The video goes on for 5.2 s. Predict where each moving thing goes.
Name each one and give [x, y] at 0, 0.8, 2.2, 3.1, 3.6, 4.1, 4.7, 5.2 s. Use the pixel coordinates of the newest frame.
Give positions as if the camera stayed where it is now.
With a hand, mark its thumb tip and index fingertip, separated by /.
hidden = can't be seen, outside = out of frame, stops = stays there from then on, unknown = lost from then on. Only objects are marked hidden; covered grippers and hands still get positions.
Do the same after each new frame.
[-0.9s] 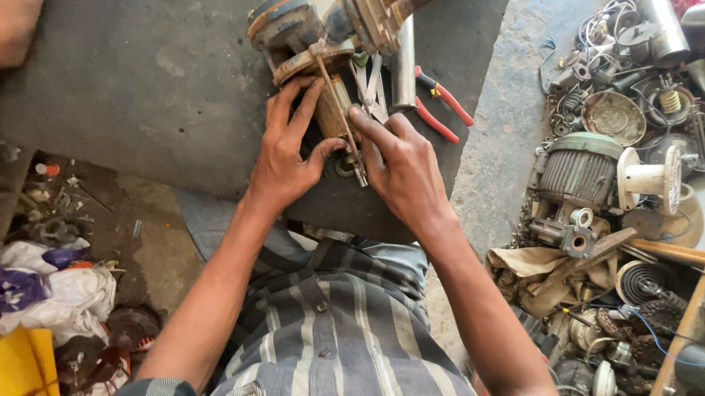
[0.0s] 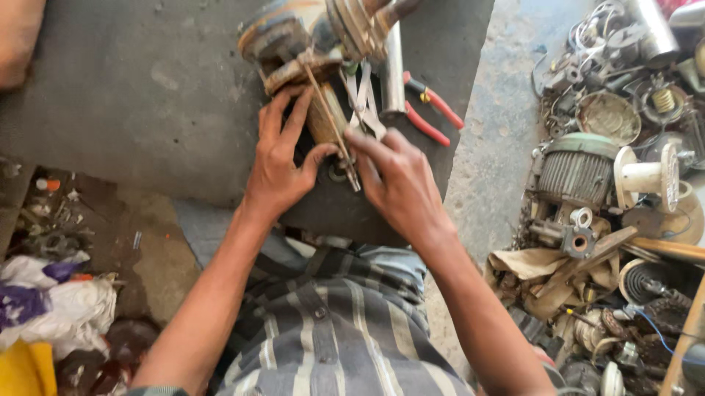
thin metal hacksaw blade: [346, 128] [351, 100] [352, 106] [355, 114] [339, 108] [347, 117] [329, 98] [338, 117]
right hand: [357, 150]/[345, 123] [359, 152]/[347, 121] [361, 154]/[350, 121] [359, 156]/[346, 127] [357, 146]/[342, 114] [356, 148]/[339, 115] [348, 137]/[332, 108] [346, 135]/[333, 110]

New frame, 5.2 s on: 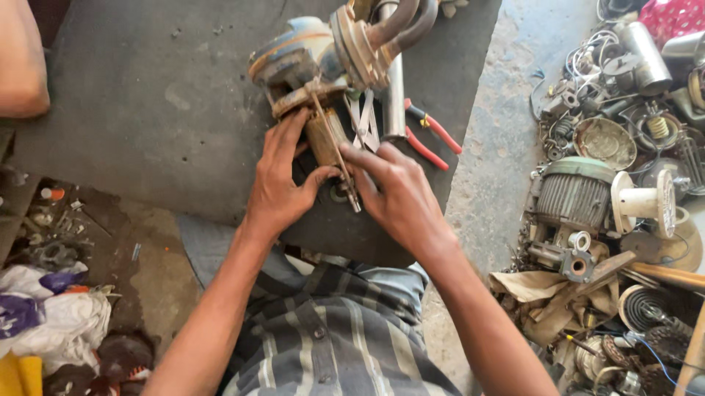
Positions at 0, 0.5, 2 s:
thin metal hacksaw blade: [340, 142] [332, 118] [334, 114]

